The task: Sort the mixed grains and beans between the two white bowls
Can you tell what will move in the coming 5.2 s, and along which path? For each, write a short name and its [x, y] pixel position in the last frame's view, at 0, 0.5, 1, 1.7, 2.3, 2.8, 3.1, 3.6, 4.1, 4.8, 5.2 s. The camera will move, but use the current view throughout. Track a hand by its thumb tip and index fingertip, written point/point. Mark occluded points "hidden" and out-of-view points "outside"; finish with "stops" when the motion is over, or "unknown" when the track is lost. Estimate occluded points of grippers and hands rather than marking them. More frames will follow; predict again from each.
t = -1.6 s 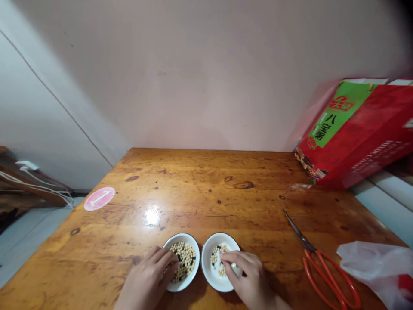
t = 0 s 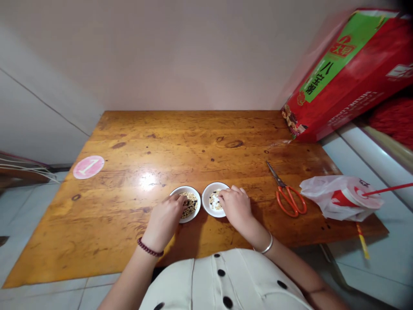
left hand: [183, 205]/[185, 205] [194, 199]/[196, 200] [211, 193]/[208, 191] [209, 193]/[208, 193] [210, 195]/[211, 195] [208, 194]/[209, 196] [208, 195]/[208, 197] [206, 198]/[205, 199] [205, 197]/[204, 197] [188, 208]/[191, 197] [187, 202]/[189, 203]
right hand: [221, 196]/[220, 199] [213, 193]/[212, 195] [214, 192]/[213, 195] [214, 193]/[213, 197] [212, 195]/[212, 197] [211, 196]/[216, 196] [212, 196]/[215, 198] [211, 198]/[211, 201] [210, 197]/[209, 200] [220, 188]/[220, 191] [218, 189]/[218, 192]

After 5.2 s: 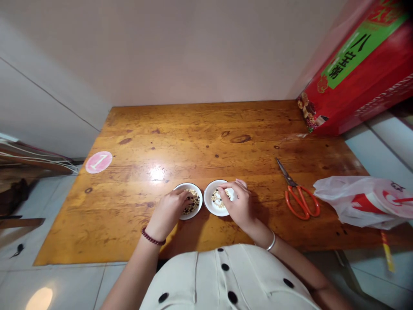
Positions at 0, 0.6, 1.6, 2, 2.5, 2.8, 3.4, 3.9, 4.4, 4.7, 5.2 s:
left hand: [189, 199]/[191, 200] [189, 200]/[189, 195] [208, 207]/[202, 191] [207, 206]/[201, 188] [208, 209]/[203, 187] [207, 209]/[204, 188] [207, 207]/[205, 188] [205, 205]/[209, 189] [210, 206]/[209, 188] [207, 202]/[206, 186] [204, 199]/[200, 202]
right hand: [220, 188]/[220, 191] [219, 189]/[219, 192] [209, 203]/[210, 207] [210, 203]/[210, 207] [210, 203]/[210, 207] [210, 202]/[210, 207] [209, 202]/[209, 205] [209, 202]/[209, 206] [209, 201]/[210, 200] [210, 200]/[208, 197] [217, 193]/[213, 190]

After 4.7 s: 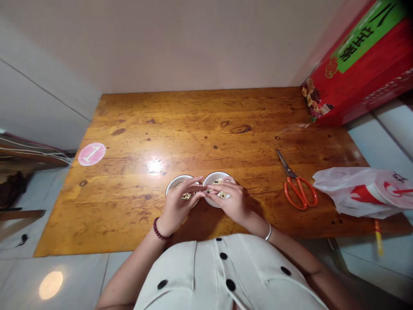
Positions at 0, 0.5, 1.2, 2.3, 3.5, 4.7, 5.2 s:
left hand: [205, 195]/[203, 179] [201, 192]/[197, 195] [201, 192]/[202, 188] [204, 192]/[206, 189] stops
right hand: [208, 193]/[205, 189] [214, 186]/[211, 183] [213, 187]/[209, 186] [208, 189]/[209, 191] stops

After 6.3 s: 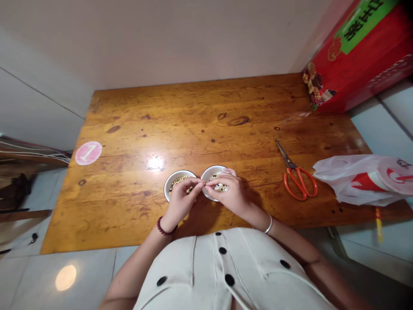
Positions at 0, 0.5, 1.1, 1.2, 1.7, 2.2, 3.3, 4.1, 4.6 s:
left hand: [205, 183]/[205, 184] [205, 184]/[205, 184] [205, 185]/[204, 184] [204, 185]/[204, 185] [205, 184]/[205, 184] [205, 184]/[205, 183] [206, 182]/[207, 183] [199, 179]/[202, 178] [178, 167]/[180, 165]

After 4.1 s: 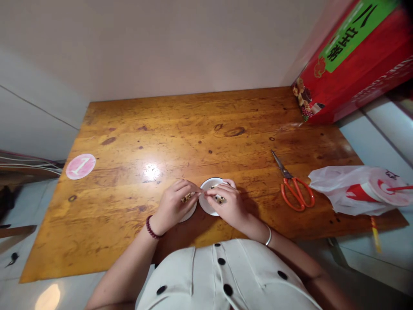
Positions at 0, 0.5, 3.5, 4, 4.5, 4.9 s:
left hand: [198, 194]/[201, 193] [176, 182]/[179, 179] [201, 200]/[203, 191] [200, 207]/[200, 197] [196, 211]/[198, 213] [198, 211]/[199, 207]

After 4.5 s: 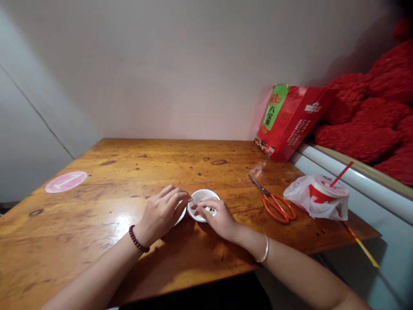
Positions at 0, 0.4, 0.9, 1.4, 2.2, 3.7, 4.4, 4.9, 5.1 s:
left hand: [187, 201]/[189, 200] [188, 203]/[189, 200] [168, 211]/[173, 211] [170, 206]/[167, 212] [177, 201]/[178, 203] [197, 204]/[197, 204] stops
right hand: [196, 207]/[192, 211] [201, 200]/[198, 201] [208, 187]/[207, 189] [203, 192]/[202, 195] [205, 194]/[203, 193] [206, 202]/[206, 206] stops

